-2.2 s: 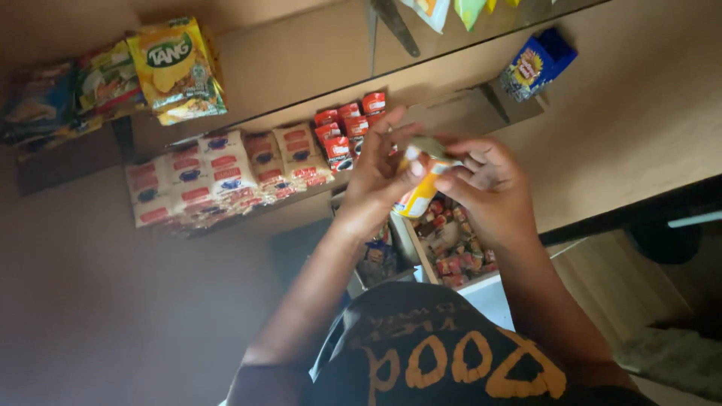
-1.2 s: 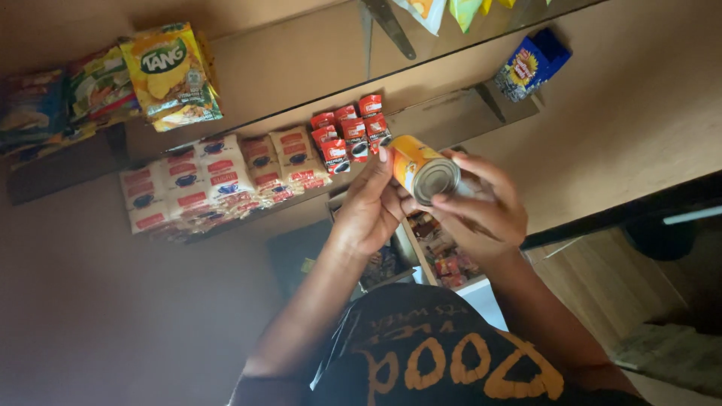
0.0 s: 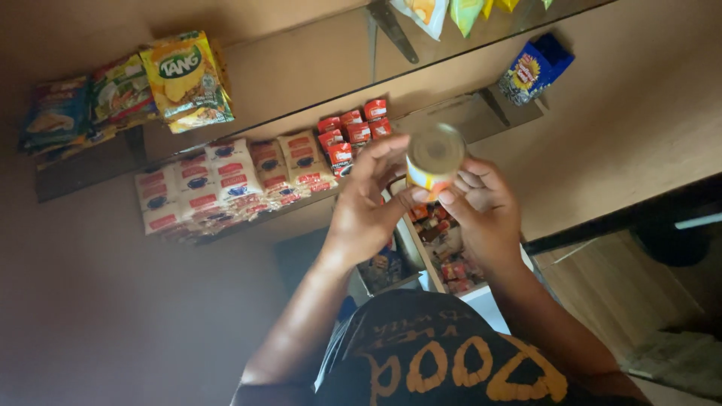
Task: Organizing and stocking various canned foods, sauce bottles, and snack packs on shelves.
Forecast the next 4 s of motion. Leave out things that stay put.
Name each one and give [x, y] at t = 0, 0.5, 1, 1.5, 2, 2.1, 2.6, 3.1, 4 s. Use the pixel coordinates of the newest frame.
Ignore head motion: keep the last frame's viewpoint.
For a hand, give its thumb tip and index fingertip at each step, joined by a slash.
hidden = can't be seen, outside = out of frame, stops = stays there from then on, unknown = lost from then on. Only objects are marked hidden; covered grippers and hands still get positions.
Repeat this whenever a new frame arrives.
yellow Argentina meat loaf can: [434, 161] [446, 183] [434, 186] [411, 180] [414, 184] [416, 188] [410, 185] [409, 189] [416, 189]
left hand: [425, 194]/[409, 139] [421, 199]/[440, 170] [429, 217]/[442, 209] [391, 176]/[378, 157] [382, 173]/[399, 168] [386, 176]/[403, 175] [383, 180]/[397, 167] [380, 180]/[398, 170] [406, 208]/[397, 164]
right hand: [444, 196]/[457, 161] [447, 198]/[457, 151] [441, 199]/[453, 160] [433, 212]/[435, 167] [437, 185]/[427, 168] [435, 181]/[426, 169] [403, 213]/[416, 162] [411, 222]/[415, 165] [419, 218]/[410, 188]

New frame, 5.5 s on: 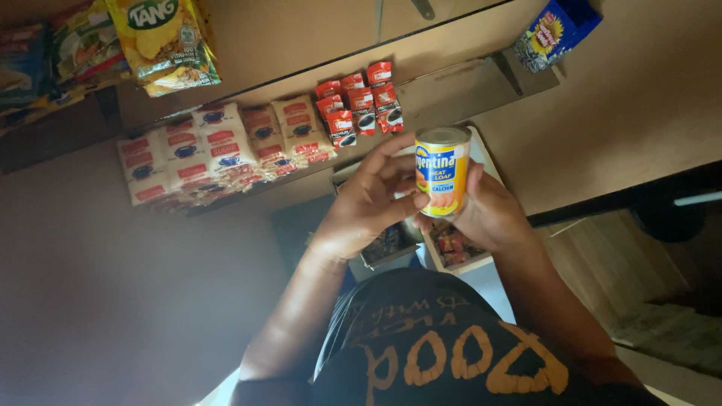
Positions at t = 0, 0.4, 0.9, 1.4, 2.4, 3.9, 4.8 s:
yellow Argentina meat loaf can: [441, 171] [438, 166] [439, 156] [444, 161] [440, 162] [482, 84] hidden
left hand: [425, 202]/[419, 137] [430, 198]/[412, 134] [436, 190]/[418, 128] [421, 178]/[423, 132] [415, 180]/[420, 138] [458, 98]/[464, 48] unknown
right hand: [481, 165]/[422, 171] [471, 165]/[439, 165] [458, 173]/[448, 139] [463, 177]/[441, 146] [456, 181]/[437, 151] [497, 106]/[484, 52] unknown

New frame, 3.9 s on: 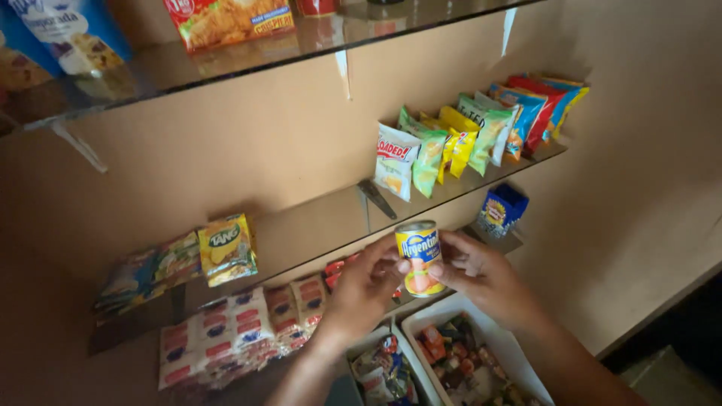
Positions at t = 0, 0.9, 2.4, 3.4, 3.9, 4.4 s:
yellow Argentina meat loaf can: [421, 258] [162, 169] outside [13, 63] [13, 63] hidden
left hand: [409, 268]/[408, 239] [157, 178]/[145, 140] outside outside outside [338, 272]/[327, 252]
right hand: [437, 271]/[424, 239] [224, 184]/[216, 123] [24, 75]/[45, 53] [104, 44]/[119, 30] [119, 65]/[135, 42] unknown

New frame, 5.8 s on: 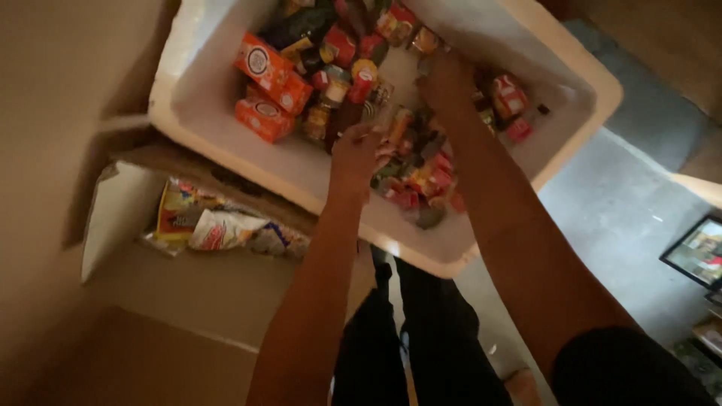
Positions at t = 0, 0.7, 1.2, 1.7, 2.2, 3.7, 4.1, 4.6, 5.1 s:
left hand: [380, 128]/[381, 124] outside/[339, 347] unknown
right hand: [412, 121]/[421, 101] outside/[444, 402] unknown

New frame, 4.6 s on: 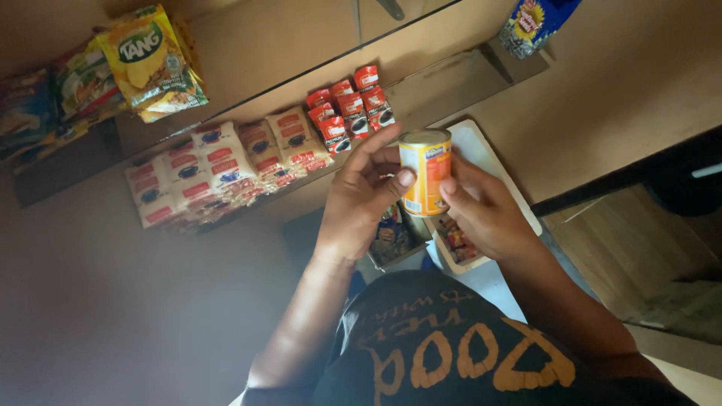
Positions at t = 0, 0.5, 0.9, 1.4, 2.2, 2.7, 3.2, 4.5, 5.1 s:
yellow Argentina meat loaf can: [425, 173] [427, 166] [421, 165] [427, 168] [438, 165] [434, 168] [428, 164] [421, 150] [418, 151]
left hand: [409, 175]/[398, 128] [421, 179]/[412, 137] [407, 176]/[394, 136] [410, 191]/[404, 142] [408, 182]/[410, 141] [403, 193]/[401, 148] [399, 187]/[397, 142] [399, 176]/[391, 114] [414, 181]/[389, 105]
right hand: [447, 179]/[423, 156] [440, 175]/[423, 147] [439, 169]/[446, 115] [456, 163]/[442, 121] [459, 176]/[464, 111] [464, 172]/[446, 111] [455, 179]/[447, 108] [447, 151]/[442, 92] [432, 174]/[437, 106]

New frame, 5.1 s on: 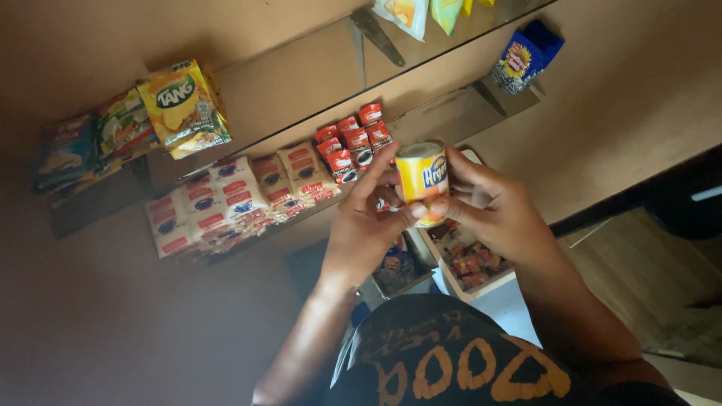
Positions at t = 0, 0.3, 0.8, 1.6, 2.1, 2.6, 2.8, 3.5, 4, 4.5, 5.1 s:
yellow Argentina meat loaf can: [424, 184] [422, 189] [415, 180] [440, 187] [423, 172] [424, 173] [424, 174] [422, 171] [421, 171] [420, 164] [430, 164]
left hand: [422, 211]/[397, 144] [408, 209]/[397, 151] [408, 207]/[391, 146] [432, 220]/[407, 143] [433, 206]/[395, 133] [420, 209]/[394, 136] [421, 212]/[394, 137] [426, 215]/[389, 131] [422, 228]/[388, 127] [431, 218]/[393, 127] [412, 206]/[397, 142]
right hand: [438, 204]/[440, 144] [443, 201]/[428, 157] [438, 197]/[419, 161] [473, 179]/[420, 166] [456, 178]/[440, 142] [459, 181]/[448, 140] [459, 184]/[449, 139] [453, 190]/[450, 136] [454, 188]/[448, 137] [454, 184]/[441, 136] [470, 166]/[418, 146]

